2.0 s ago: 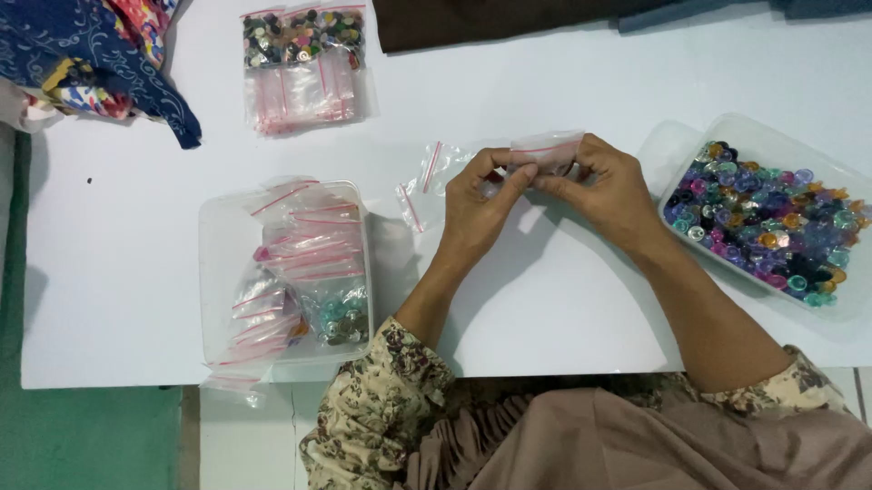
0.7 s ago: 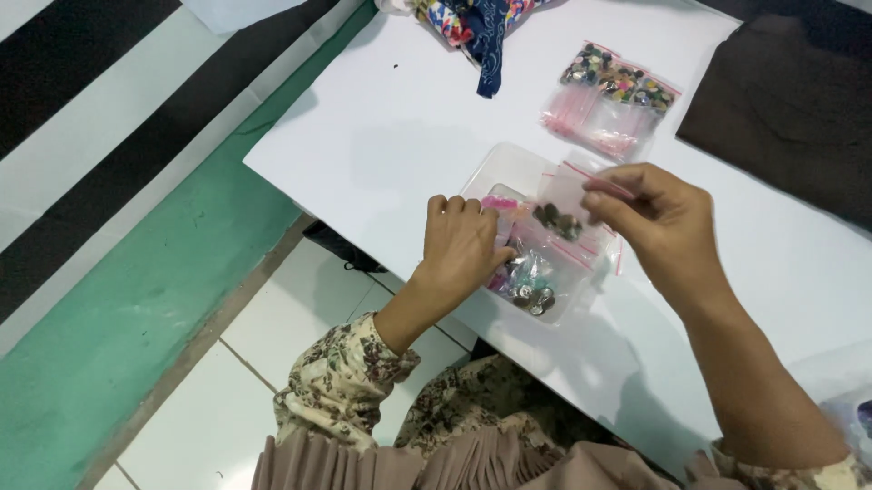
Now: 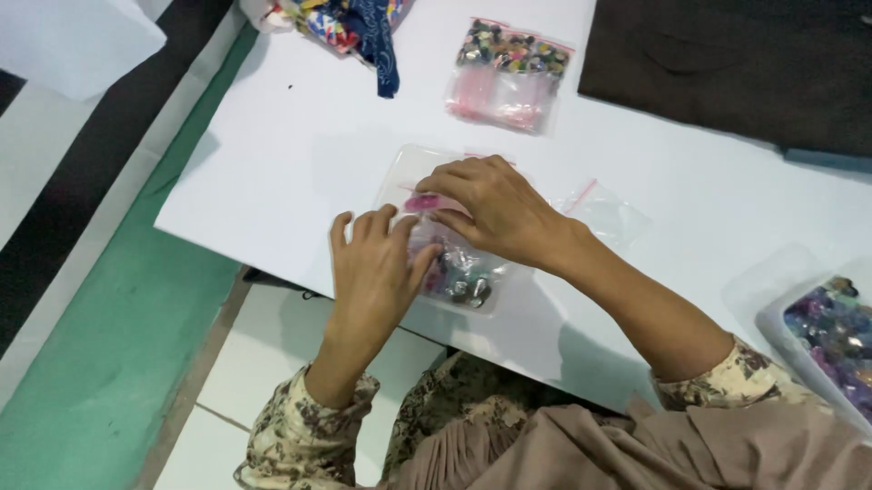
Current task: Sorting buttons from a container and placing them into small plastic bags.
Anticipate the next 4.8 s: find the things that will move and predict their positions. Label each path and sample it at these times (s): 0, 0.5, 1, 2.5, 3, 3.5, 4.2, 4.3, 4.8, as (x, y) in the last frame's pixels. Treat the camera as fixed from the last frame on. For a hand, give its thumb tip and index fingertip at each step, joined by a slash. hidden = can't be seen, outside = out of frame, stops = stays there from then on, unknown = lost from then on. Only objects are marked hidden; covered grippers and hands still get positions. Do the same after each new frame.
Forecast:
left hand: (438, 248)/(414, 220) (735, 342)/(754, 312) (787, 314)/(801, 293) outside outside (869, 345)/outside outside outside (842, 366)/(856, 352)
right hand: (433, 216)/(421, 194) (782, 260)/(766, 232) (871, 392)/outside outside outside outside outside outside outside

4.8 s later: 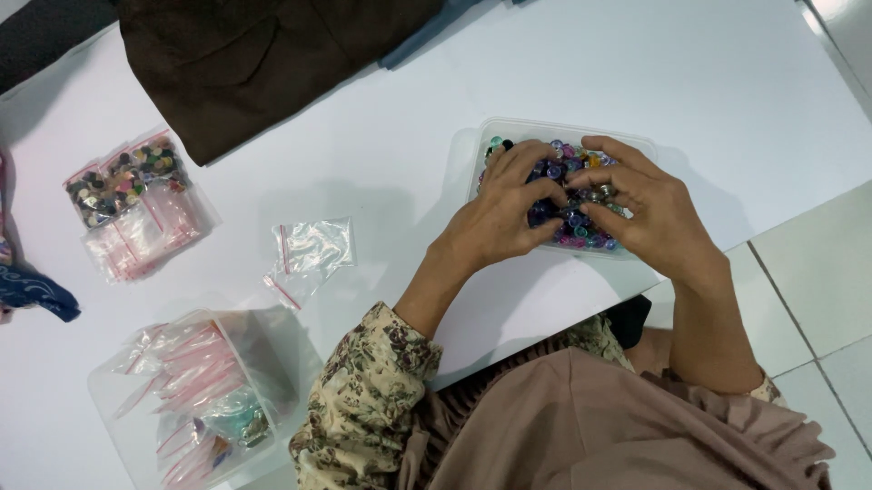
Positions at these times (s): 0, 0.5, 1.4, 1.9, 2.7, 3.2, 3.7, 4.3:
left hand: (561, 222)/(559, 204) (556, 195)/(557, 179) (536, 191)/(539, 178) (519, 211)/(520, 201) (377, 287)/(373, 283) (369, 283)/(364, 275) (421, 281)/(418, 290) (557, 244)/(528, 233)
right hand: (585, 210)/(575, 183) (600, 191)/(588, 181) (569, 206)/(568, 190) (548, 227)/(550, 219) (396, 274)/(396, 273) (400, 266)/(393, 261) (445, 294)/(426, 292) (589, 237)/(549, 224)

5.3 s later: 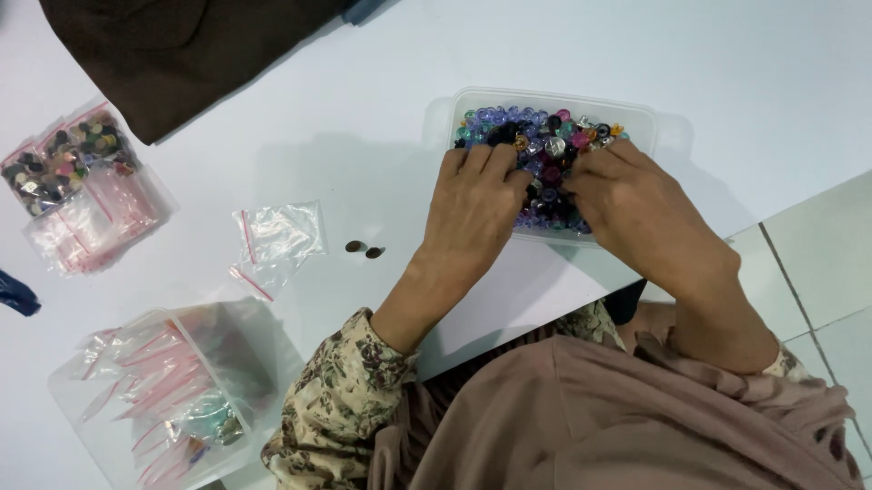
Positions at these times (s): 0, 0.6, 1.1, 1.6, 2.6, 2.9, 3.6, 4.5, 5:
left hand: (504, 176)/(513, 192) (543, 185)/(545, 192) (538, 183)/(551, 188) (539, 173)/(563, 148) (569, 133)/(576, 148) (580, 157)/(573, 162) (506, 221)/(510, 207) (362, 303)/(357, 294) (339, 261)/(335, 246)
right hand: (577, 190)/(562, 187) (619, 179)/(600, 160) (615, 176)/(578, 150) (624, 163)/(594, 149) (623, 138)/(615, 141) (610, 160)/(601, 152) (532, 212)/(528, 196) (382, 283)/(384, 281) (373, 263)/(365, 253)

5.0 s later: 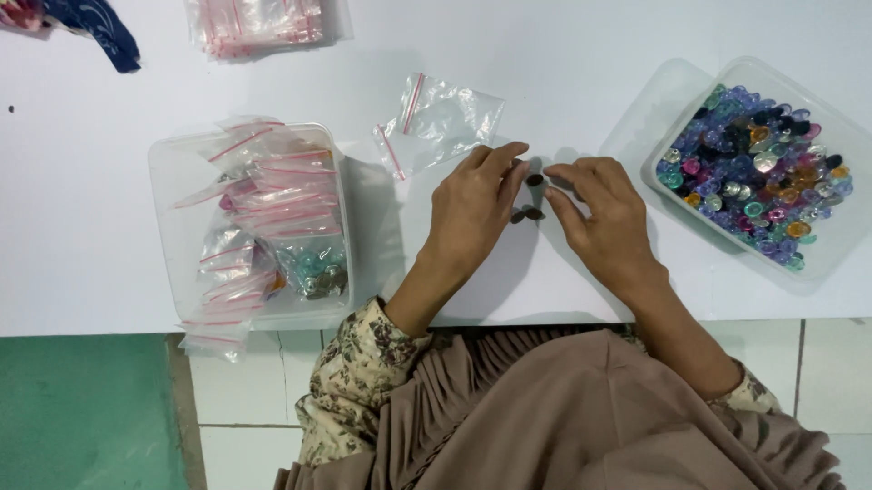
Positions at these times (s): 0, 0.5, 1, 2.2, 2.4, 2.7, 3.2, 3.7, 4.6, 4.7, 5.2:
dark brown button: hidden hidden hidden hidden hidden hidden hidden hidden (535, 208) (531, 227) (516, 242)
dark brown button: hidden hidden hidden hidden hidden hidden hidden hidden (737, 152) (698, 183) (534, 240)
left hand: (521, 166)/(520, 149) (515, 187)/(523, 175) (517, 190)/(531, 172) (732, 135)/(747, 120) (704, 114)/(722, 129) (670, 129)/(702, 135) (738, 128)/(743, 125) (718, 156)/(729, 153) (531, 214)/(530, 209) (527, 234)/(521, 231) (509, 245)/(500, 243)
right hand: (550, 184)/(549, 169) (541, 183)/(541, 175) (543, 183)/(544, 175) (806, 131)/(792, 112) (779, 157)/(774, 118) (782, 183)/(785, 162) (749, 172)/(746, 141) (783, 195)/(779, 167) (733, 156)/(753, 146) (700, 185)/(717, 174) (544, 234)/(539, 227)

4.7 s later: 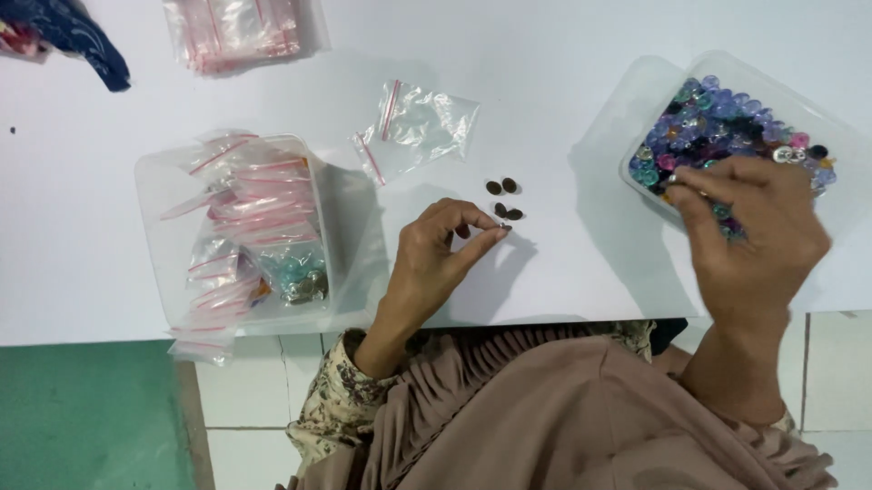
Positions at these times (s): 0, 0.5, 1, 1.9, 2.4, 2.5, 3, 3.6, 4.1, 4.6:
dark brown button: (672, 178) (516, 240) (514, 242) (510, 234) stops
left hand: (501, 234)/(496, 231) (488, 245)/(479, 243) (487, 244)/(482, 238) (561, 216)/(558, 214) (661, 154)/(671, 143) (653, 155)/(663, 149) (662, 167)/(671, 152) (677, 141)/(678, 134) stops
right hand: (674, 181)/(690, 169) (524, 233)/(518, 226) (521, 234)/(515, 226) (598, 242)/(589, 230) (716, 120)/(709, 119) (709, 126)/(701, 119) (717, 169)/(715, 166) (721, 110)/(713, 107) (722, 174)/(709, 165) (741, 128)/(737, 127)

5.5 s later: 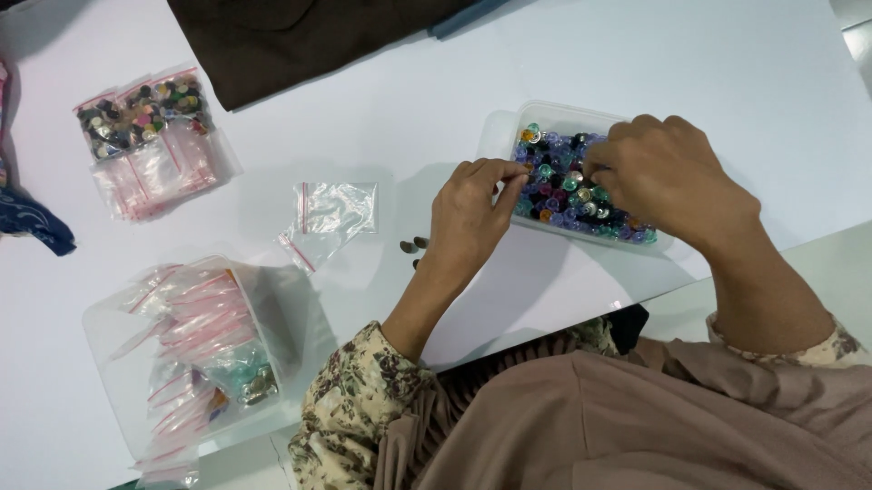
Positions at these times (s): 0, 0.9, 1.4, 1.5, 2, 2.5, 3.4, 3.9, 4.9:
dark brown button: (529, 169) (510, 191) (403, 214) (398, 218) (404, 226) (399, 218) stops
dark brown button: hidden (543, 184) (426, 228) (418, 220) (417, 223) (418, 220) (412, 210) stops
left hand: (521, 181)/(523, 175) (504, 197)/(507, 191) (390, 218)/(391, 219) (388, 223)/(387, 222) (391, 228)/(388, 225) (389, 243)/(384, 237) (423, 289)/(392, 255) (411, 269)/(384, 259) (565, 188)/(565, 179)
right hand: (601, 171)/(594, 171) (550, 183)/(542, 179) (428, 228)/(423, 224) (418, 220)/(415, 216) (416, 218)/(412, 216) (414, 228)/(413, 217) (432, 279)/(432, 252) (416, 258)/(415, 238) (593, 194)/(590, 182)

